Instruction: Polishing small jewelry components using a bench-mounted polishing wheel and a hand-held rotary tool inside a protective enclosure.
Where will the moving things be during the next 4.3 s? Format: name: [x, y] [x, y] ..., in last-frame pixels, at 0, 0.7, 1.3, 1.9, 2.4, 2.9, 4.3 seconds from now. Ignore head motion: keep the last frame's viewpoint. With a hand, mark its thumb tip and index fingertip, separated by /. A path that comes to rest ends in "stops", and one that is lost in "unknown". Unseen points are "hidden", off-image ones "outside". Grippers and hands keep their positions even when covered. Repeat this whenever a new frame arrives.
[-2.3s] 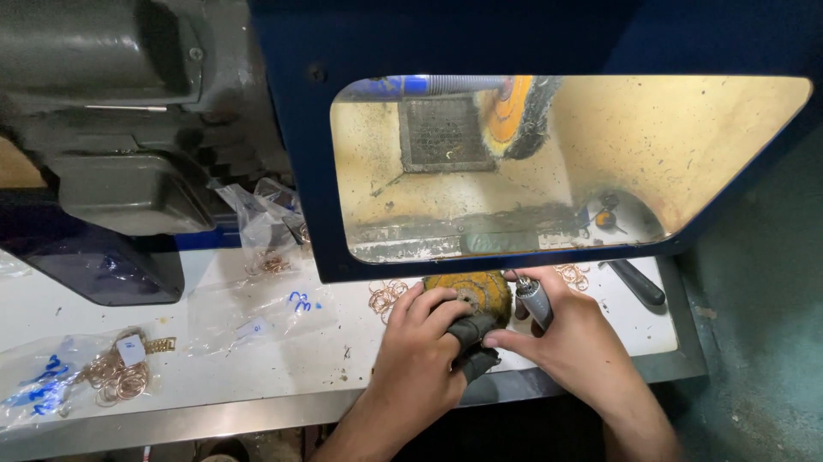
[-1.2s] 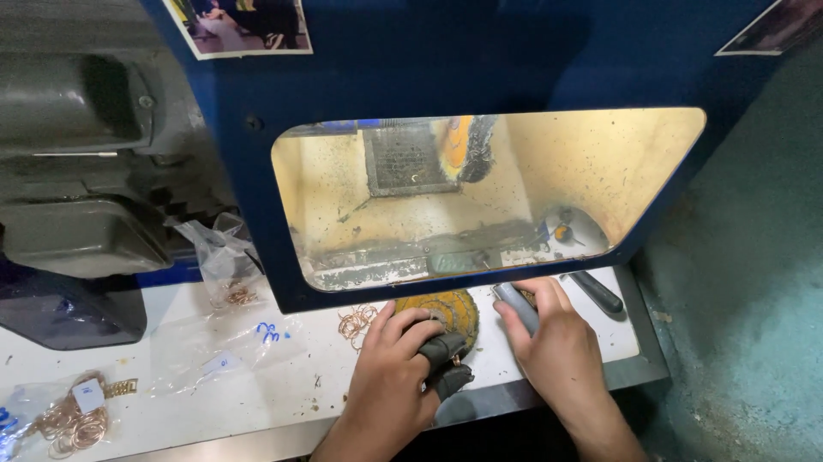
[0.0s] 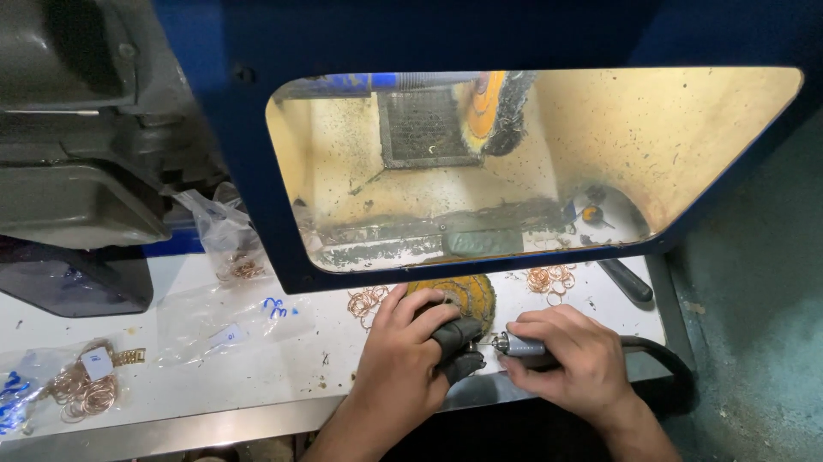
left hand: [456, 357]/[467, 332] [446, 363]/[468, 338] [444, 362]/[476, 330] [439, 369]/[462, 338] [442, 365]/[466, 338] [439, 365]/[472, 331] [459, 357]/[478, 328]

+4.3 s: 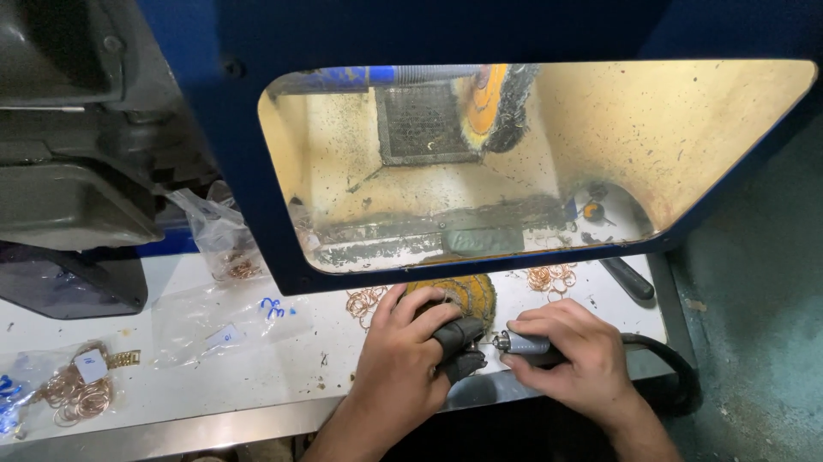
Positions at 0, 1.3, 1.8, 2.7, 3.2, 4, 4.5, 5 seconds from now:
grey hand-held rotary tool: [529, 344] [530, 346] [531, 343] [531, 345] [536, 347] [582, 321] [581, 323] [637, 314]
small copper ring: [473, 344] [475, 346] [476, 344] [475, 347] [477, 346] [474, 347] [404, 328] hidden
left hand: [458, 357]/[477, 328] [472, 356]/[480, 331] [440, 365]/[460, 336] [466, 355]/[472, 331] [458, 361]/[476, 330] [455, 361]/[460, 342] [415, 343]/[389, 308] [360, 340]/[350, 301]
right hand: [501, 353]/[512, 327] [501, 355]/[512, 329] [502, 351]/[514, 326] [502, 351]/[515, 328] [508, 355]/[521, 329] [560, 322]/[582, 306] [561, 322]/[581, 307] [619, 312]/[643, 294]

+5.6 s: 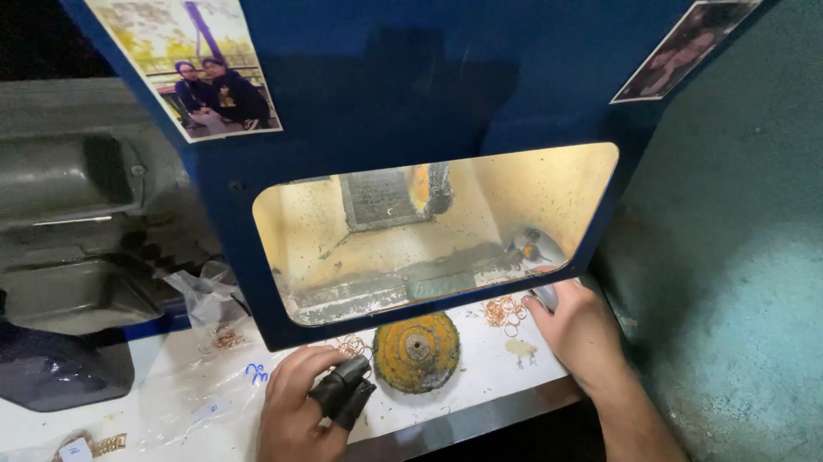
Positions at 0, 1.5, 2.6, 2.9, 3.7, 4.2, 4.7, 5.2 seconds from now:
grey hand-held rotary tool: [545, 295] [458, 381] [481, 373] [553, 332] [535, 342] [495, 367] [480, 364] [480, 369]
left hand: [363, 393]/[346, 358] [364, 419]/[380, 370] [415, 407]/[428, 367] [427, 404]/[426, 371] [423, 402]/[420, 381] [420, 399]/[422, 372] [411, 396]/[420, 376] [426, 393]/[419, 378]
right hand: [530, 303]/[543, 285] [440, 392]/[438, 360] [457, 379]/[462, 359] [531, 341]/[542, 315] [510, 348]/[522, 326] [460, 380]/[476, 353] [448, 381]/[462, 354] [448, 381]/[465, 357]

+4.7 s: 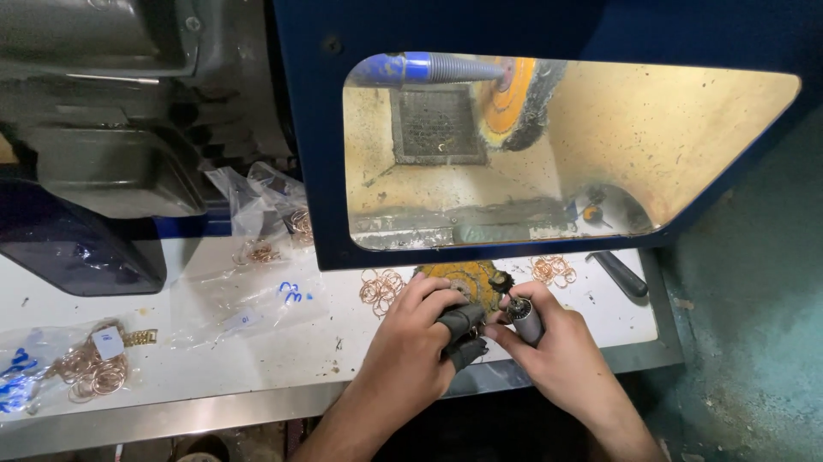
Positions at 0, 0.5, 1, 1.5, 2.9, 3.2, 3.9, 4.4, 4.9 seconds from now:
left hand: [451, 341]/[462, 322] [467, 341]/[460, 325] [434, 346]/[459, 322] [440, 347]/[461, 321] [436, 351]/[454, 331] [436, 352]/[451, 334] [450, 350]/[465, 322] [437, 355]/[455, 333] [442, 353]/[460, 330]
right hand: [488, 332]/[507, 308] [489, 333]/[510, 312] [481, 334]/[503, 315] [484, 332]/[501, 312] [481, 336]/[508, 308] [478, 336]/[504, 309] [478, 336]/[509, 295] [475, 337]/[507, 295] [520, 319]/[526, 281]

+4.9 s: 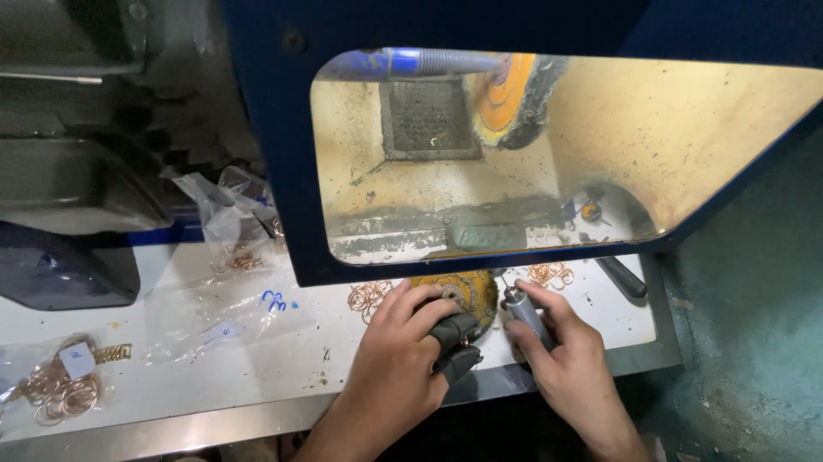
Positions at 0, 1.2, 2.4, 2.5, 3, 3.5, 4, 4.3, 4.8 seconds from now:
grey hand-held rotary tool: [526, 314] [536, 333] [524, 335] stops
left hand: [433, 362]/[451, 338] [429, 360]/[455, 334] [434, 362]/[466, 331] [442, 354]/[471, 321] [435, 359]/[468, 323] [431, 361]/[458, 330] [433, 359]/[463, 326] stops
right hand: [513, 326]/[520, 286] [518, 339]/[531, 317] [497, 344]/[512, 319] stops

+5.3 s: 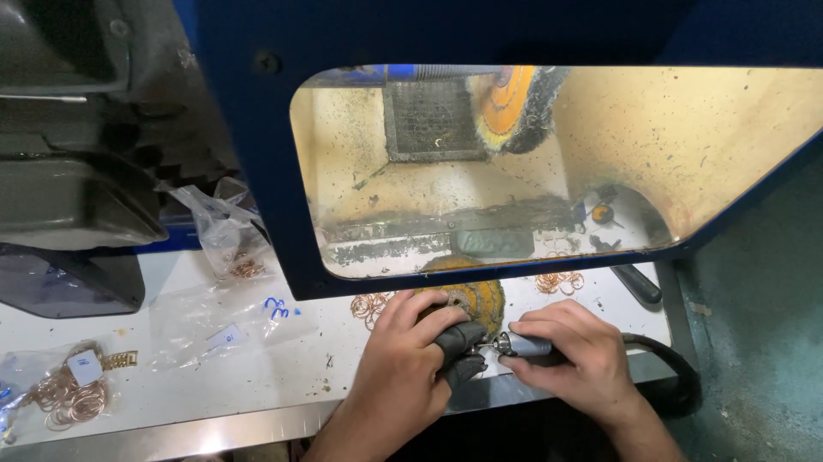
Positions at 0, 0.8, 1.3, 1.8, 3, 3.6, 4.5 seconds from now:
grey hand-held rotary tool: [530, 345] [529, 345] [528, 346] [527, 347] [528, 347] [535, 349] [597, 320]
left hand: [434, 367]/[467, 332] [440, 366]/[468, 333] [434, 367]/[464, 334] [433, 367]/[461, 333] [437, 368]/[467, 332] [445, 367]/[466, 344] [468, 368]/[466, 337]
right hand: [499, 357]/[515, 326] [499, 355]/[515, 328] [499, 357]/[512, 328] [499, 357]/[513, 329] [498, 360]/[513, 329] [511, 362]/[527, 332] [572, 317]/[595, 303]

